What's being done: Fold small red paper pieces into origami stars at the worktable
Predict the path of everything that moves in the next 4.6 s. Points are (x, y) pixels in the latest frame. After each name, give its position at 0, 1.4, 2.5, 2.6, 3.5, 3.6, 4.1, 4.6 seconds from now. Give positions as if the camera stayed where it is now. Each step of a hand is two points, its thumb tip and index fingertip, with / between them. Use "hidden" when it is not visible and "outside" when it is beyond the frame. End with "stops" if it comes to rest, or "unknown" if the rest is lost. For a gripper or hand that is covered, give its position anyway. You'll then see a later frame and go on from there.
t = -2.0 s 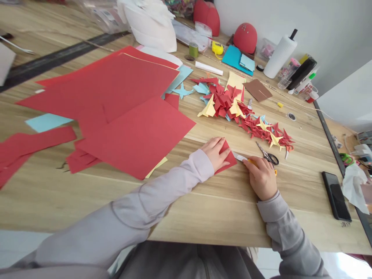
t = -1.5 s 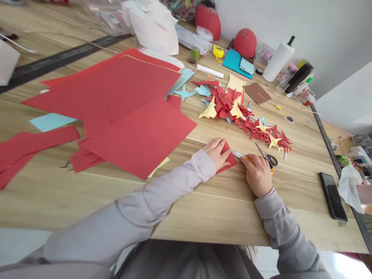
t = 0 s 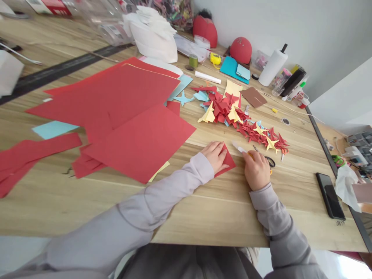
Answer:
yellow utility knife: (251, 157) (274, 171) stops
small red paper square: (227, 161) (227, 158) (237, 161) (236, 162) (243, 167) (243, 168) (240, 166) (240, 167)
red paper offcut strip: hidden hidden (211, 154) (199, 151) (176, 158) stops
left hand: (228, 166)/(226, 150) (223, 153)/(226, 151) (217, 167)/(209, 165) (208, 158)/(200, 160) (244, 180)/(244, 144) (244, 182)/(245, 145) (234, 176)/(246, 154) (240, 165)/(240, 152)
right hand: (248, 159)/(243, 153) (233, 170)/(230, 164) (234, 170)/(237, 161) (234, 171)/(238, 162) (250, 166)/(242, 168) (247, 167)/(241, 169) (251, 165)/(246, 166) (236, 177)/(234, 179)

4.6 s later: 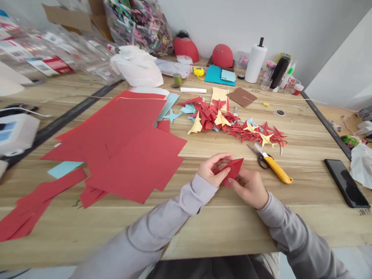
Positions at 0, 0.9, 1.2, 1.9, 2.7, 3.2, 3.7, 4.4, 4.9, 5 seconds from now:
small red paper square: (232, 170) (230, 162) (228, 161) (227, 167) (226, 164) stops
left hand: (231, 168)/(230, 155) (226, 156)/(221, 154) (219, 153)/(214, 147) (216, 172)/(221, 173) (214, 171)/(219, 173) (215, 171)/(220, 173) (215, 171)/(221, 172) (215, 169)/(221, 168) (212, 166)/(217, 156) (211, 164)/(214, 151)
right hand: (229, 180)/(228, 183) (253, 158)/(252, 147) (245, 167)/(233, 164) (245, 168)/(232, 165) (235, 176)/(231, 172) (234, 175)/(232, 170) (238, 175)/(234, 172) (240, 170)/(237, 172) (241, 167)/(240, 167) (241, 165)/(242, 166)

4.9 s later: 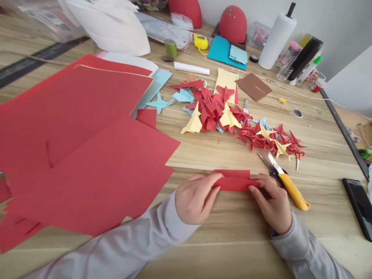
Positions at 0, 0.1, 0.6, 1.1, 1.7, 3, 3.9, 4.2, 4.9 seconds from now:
left hand: (215, 187)/(223, 175) (213, 183)/(220, 168) (229, 212)/(238, 198) (232, 216)/(235, 189) stops
right hand: (252, 187)/(250, 186) (251, 184)/(252, 184) (246, 180)/(250, 177) (249, 184)/(252, 175) (244, 189)/(243, 178) (245, 188)/(244, 179) (244, 188)/(244, 177) stops

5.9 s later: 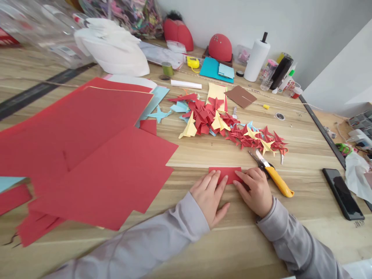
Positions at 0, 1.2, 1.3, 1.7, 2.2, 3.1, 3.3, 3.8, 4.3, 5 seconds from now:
left hand: (228, 202)/(227, 177) (228, 201)/(225, 177) (228, 201)/(223, 178) (225, 202)/(212, 184) (225, 201)/(224, 179) (226, 201)/(224, 180) (227, 202)/(225, 179) (229, 203)/(230, 179) (229, 202)/(228, 179) (224, 195)/(220, 182)
right hand: (236, 182)/(235, 173) (231, 190)/(230, 183) (231, 189)/(230, 183) (231, 189)/(229, 183) (230, 190)/(226, 177) (240, 182)/(237, 183) (242, 181)/(239, 183) (233, 187)/(229, 181) (233, 185)/(229, 182) (240, 182)/(237, 186)

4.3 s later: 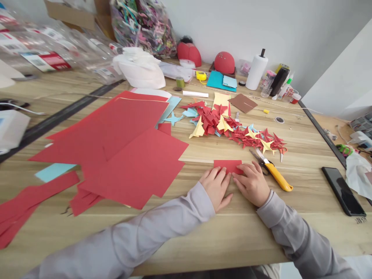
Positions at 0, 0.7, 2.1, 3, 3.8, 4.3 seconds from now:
left hand: (232, 194)/(231, 174) (227, 187)/(223, 177) (227, 189)/(232, 181) (227, 184)/(223, 183) (223, 181)/(217, 185) (227, 185)/(228, 176)
right hand: (235, 178)/(231, 176) (241, 176)/(238, 180) (234, 181)/(232, 177) (240, 175)/(239, 180) (241, 176)/(238, 175) (233, 184)/(229, 178)

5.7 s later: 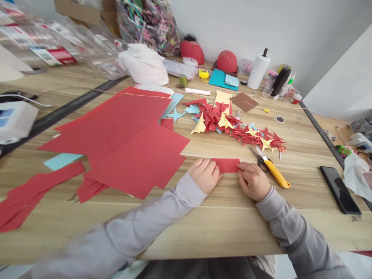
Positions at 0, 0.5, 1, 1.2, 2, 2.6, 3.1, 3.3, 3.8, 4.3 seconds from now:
left hand: (221, 171)/(215, 171) (224, 173)/(226, 170) (228, 174)/(228, 173) (227, 173)/(227, 173) (227, 173)/(229, 172) (223, 172)/(225, 172) (220, 170)/(224, 170) (225, 173)/(227, 173) (225, 173)/(227, 173) (222, 169)/(225, 169)
right hand: (240, 175)/(237, 176) (236, 172)/(232, 173) (233, 174)/(228, 176) (235, 174)/(229, 175) (235, 174)/(229, 175) (238, 172)/(235, 174) (244, 168)/(240, 167) (236, 173)/(230, 174) (237, 172)/(233, 172) (241, 171)/(235, 171)

